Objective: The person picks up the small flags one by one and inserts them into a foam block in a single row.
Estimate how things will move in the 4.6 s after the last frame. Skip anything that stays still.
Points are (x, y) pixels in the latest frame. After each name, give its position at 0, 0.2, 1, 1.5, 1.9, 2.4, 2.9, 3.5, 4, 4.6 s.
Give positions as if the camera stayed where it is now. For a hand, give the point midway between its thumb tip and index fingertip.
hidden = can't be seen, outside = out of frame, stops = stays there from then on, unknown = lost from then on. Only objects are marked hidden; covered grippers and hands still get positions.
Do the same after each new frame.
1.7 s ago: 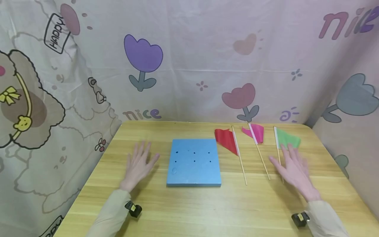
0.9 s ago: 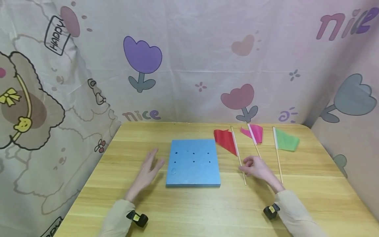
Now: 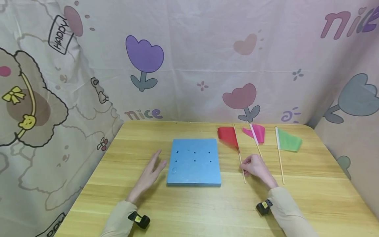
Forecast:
red flag on a stick: (233, 140) (234, 139) (236, 129) (237, 121) (228, 114) (207, 111) (189, 109) (175, 112) (175, 115) (174, 116)
left hand: (157, 157) (157, 157) (165, 162) (170, 164) stops
right hand: (239, 169) (239, 168) (239, 162) (234, 155) (224, 149) (205, 143) (188, 142) (176, 145) (172, 146) (171, 147)

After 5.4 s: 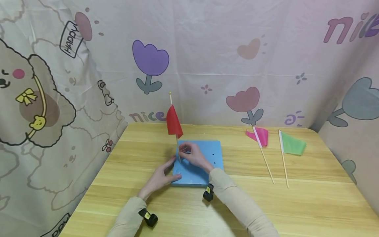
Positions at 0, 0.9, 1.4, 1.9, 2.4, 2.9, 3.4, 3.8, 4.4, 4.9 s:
right hand: (174, 153) (173, 156) (174, 156) (174, 156) (174, 156) (181, 156) (193, 156) (217, 155) (251, 156) (262, 160)

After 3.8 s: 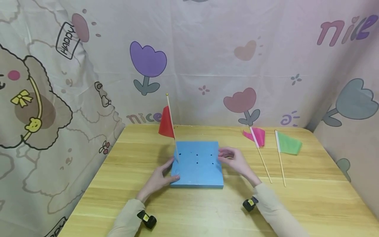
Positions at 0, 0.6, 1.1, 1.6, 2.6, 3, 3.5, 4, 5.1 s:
pink flag on a stick: (256, 141) (256, 141) (256, 141) (257, 141) (240, 143) (240, 143) (236, 146) (235, 147) (232, 137)
right hand: (215, 156) (249, 156) (259, 159) (262, 162) (260, 165) (258, 166) (258, 165) (258, 167) (251, 161)

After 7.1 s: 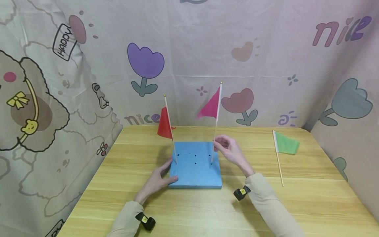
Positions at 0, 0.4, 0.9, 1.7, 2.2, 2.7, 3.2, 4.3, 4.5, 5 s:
pink flag on a stick: (214, 109) (205, 110) (199, 114) (195, 115) (193, 117) (190, 119) (189, 119) (190, 119) (188, 119) (183, 120)
right hand: (210, 144) (201, 145) (195, 148) (193, 148) (191, 149) stops

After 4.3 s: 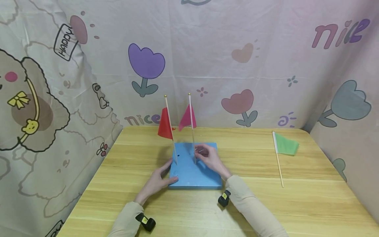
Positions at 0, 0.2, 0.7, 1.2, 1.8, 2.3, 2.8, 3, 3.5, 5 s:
green flag on a stick: (282, 145) (282, 145) (282, 145) (282, 145) (282, 145) (282, 145) (282, 145) (282, 145) (282, 145) (243, 152)
right hand: (191, 152) (191, 152) (192, 152) (200, 151) (220, 153) (245, 154) (261, 155) (267, 154) (277, 161) (266, 169)

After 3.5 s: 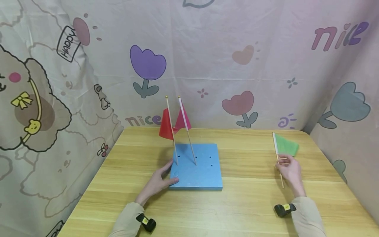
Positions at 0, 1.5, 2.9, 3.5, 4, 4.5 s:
green flag on a stick: (282, 146) (243, 153) (244, 146) (241, 134) (255, 123) (246, 123)
right hand: (277, 162) (266, 170) (266, 165) (260, 159) (251, 156) (234, 154)

